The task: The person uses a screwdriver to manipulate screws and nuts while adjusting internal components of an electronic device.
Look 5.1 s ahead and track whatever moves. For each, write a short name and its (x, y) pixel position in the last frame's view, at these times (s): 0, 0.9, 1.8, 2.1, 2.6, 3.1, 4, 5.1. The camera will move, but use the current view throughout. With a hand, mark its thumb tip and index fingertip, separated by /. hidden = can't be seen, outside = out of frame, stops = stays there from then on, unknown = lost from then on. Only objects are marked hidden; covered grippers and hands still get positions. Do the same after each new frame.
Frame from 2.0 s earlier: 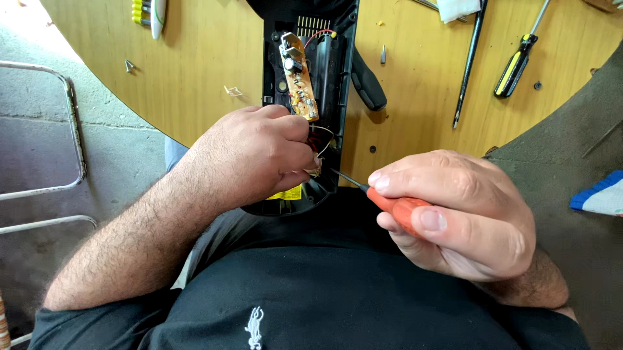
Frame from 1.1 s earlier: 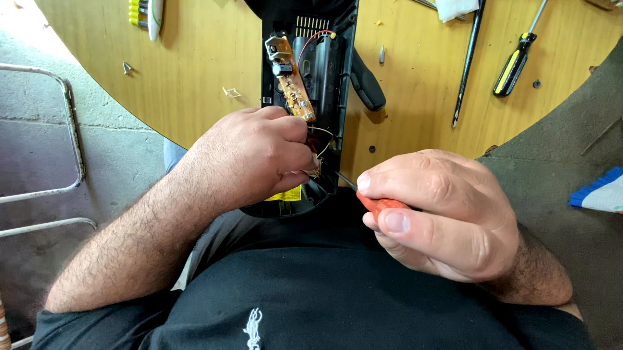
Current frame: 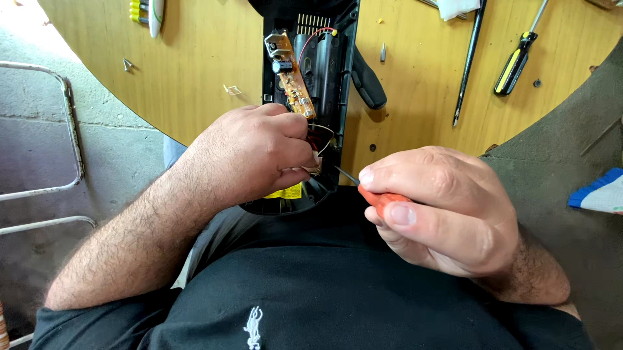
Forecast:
red-handled screwdriver: (373, 196) (377, 198) (367, 192) (370, 191) (375, 190) (379, 186) (382, 180) (372, 182)
right hand: (378, 212)/(391, 209) (379, 214)/(397, 209) (370, 203)/(382, 201) (377, 204)/(392, 197) (382, 204)/(399, 198) (387, 202)/(403, 194) (391, 198)/(409, 187) (379, 199)/(393, 191)

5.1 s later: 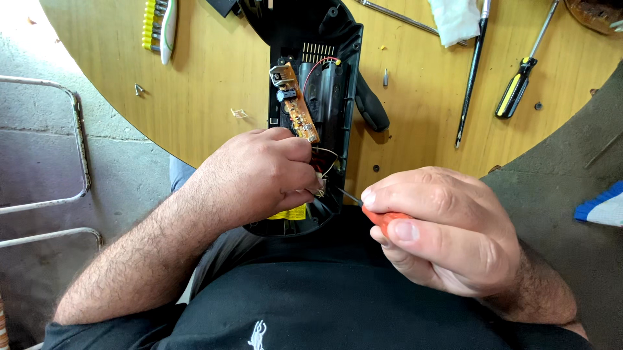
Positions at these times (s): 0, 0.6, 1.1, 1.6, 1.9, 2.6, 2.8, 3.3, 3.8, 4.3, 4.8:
red-handled screwdriver: (376, 216) (374, 216) (374, 219) (373, 219) (374, 218) (382, 222) (386, 222) (388, 221) (388, 221) (384, 226) (382, 231)
right hand: (383, 231)/(397, 227) (381, 230)/(398, 225) (380, 234)/(398, 231) (382, 235)/(394, 229) (383, 231)/(395, 224) (395, 238)/(412, 233) (401, 240)/(424, 235) (398, 236)/(414, 229) (399, 236)/(420, 232) (394, 243)/(410, 239) (392, 244)/(403, 246)

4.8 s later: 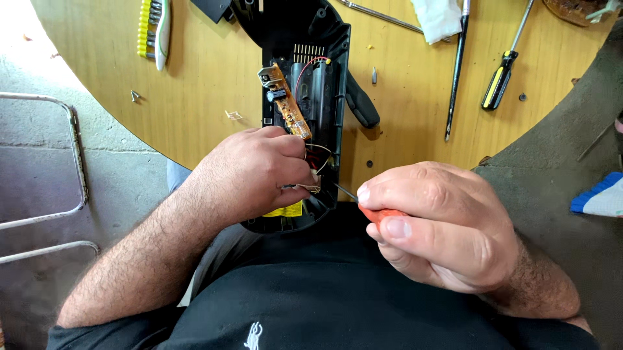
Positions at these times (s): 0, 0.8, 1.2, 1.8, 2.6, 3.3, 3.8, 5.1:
red-handled screwdriver: (372, 213) (362, 212) (361, 211) (394, 225) (506, 281) (519, 310) (511, 328) (488, 327)
left hand: (313, 192)/(312, 187) (312, 192)/(313, 185) (312, 191)/(311, 185) (312, 188)/(309, 184) (339, 202)/(345, 183) (343, 196)/(340, 198) (338, 199)/(339, 202) (344, 206)/(329, 202)
right hand: (383, 226)/(392, 224) (371, 227)/(378, 222) (365, 223)/(372, 221) (408, 250)/(436, 242) (553, 315)/outside outside outside (498, 338)/outside

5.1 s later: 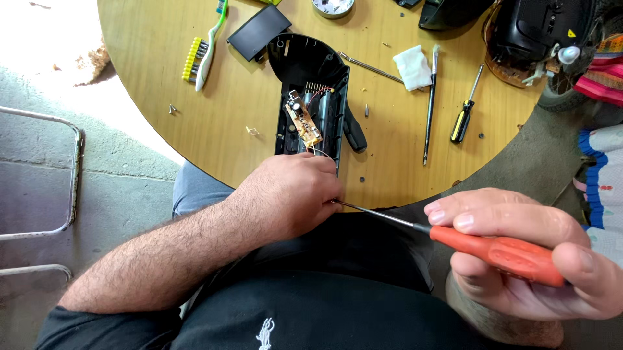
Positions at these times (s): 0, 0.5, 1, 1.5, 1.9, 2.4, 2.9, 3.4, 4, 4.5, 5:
red-handled screwdriver: (444, 235) (443, 235) (442, 235) (437, 234) (435, 231) (437, 229) (437, 228) (443, 221) (515, 260) (511, 265) (507, 269)
black plastic device casing: (312, 126) (312, 126) (312, 126) (312, 126) (312, 126) (312, 126) (312, 126) (312, 126) (312, 126) (315, 124) (305, 137)
small silver screw: (336, 200) (335, 199) (332, 196) (333, 197) (334, 200) (334, 197) (332, 196) (341, 185) (365, 202) (365, 216) (365, 228)
left hand: (339, 205)/(326, 202) (335, 202)/(325, 202) (335, 203)/(322, 201) (329, 198)/(321, 201) (330, 199)/(319, 204) (328, 202)/(319, 202) (329, 204)/(321, 198) (308, 183)/(305, 191) (308, 201)/(310, 184) (315, 194)/(314, 178) (305, 197)/(319, 182)
right hand: (456, 263)/(570, 249) (460, 269)/(575, 255) (458, 271)/(576, 253) (456, 267)/(561, 255) (450, 262)/(545, 244) (453, 261)/(555, 242) (452, 261)/(551, 239) (466, 258)/(533, 224) (567, 305)/(529, 253) unknown

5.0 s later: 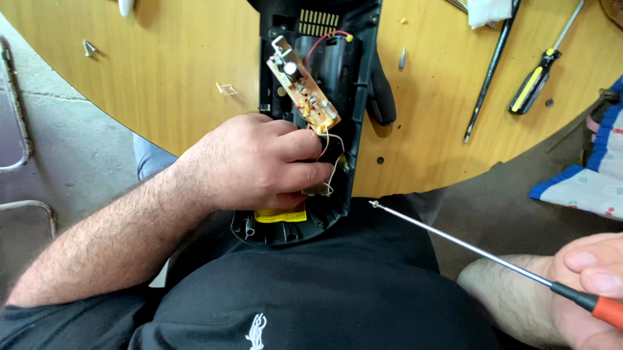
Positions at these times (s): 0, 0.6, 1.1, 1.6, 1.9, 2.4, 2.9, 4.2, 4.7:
red-handled screwdriver: (545, 282) (555, 305) (537, 309) (492, 293) (460, 282) (429, 269) (409, 248) (397, 245) (407, 226)
small silver screw: (375, 204) (362, 205) (353, 204) (348, 198) (344, 192) (356, 198) (360, 193) hidden hidden
right hand: outside/(607, 290) outside/(606, 307) outside/(610, 312) unknown

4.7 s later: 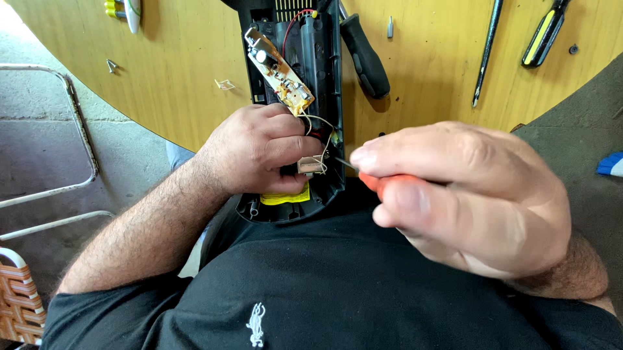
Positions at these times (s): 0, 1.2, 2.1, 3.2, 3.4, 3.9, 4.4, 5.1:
red-handled screwdriver: (374, 181) (375, 186) (379, 190) (374, 192) (370, 189) (357, 211) (353, 188) (354, 179)
right hand: (381, 211)/(391, 195) (366, 205)/(368, 204) (373, 212)/(376, 207) (358, 220)/(373, 220) (371, 220)/(364, 215) (364, 209)/(337, 190) (342, 204)/(326, 207) (331, 213)/(342, 188)

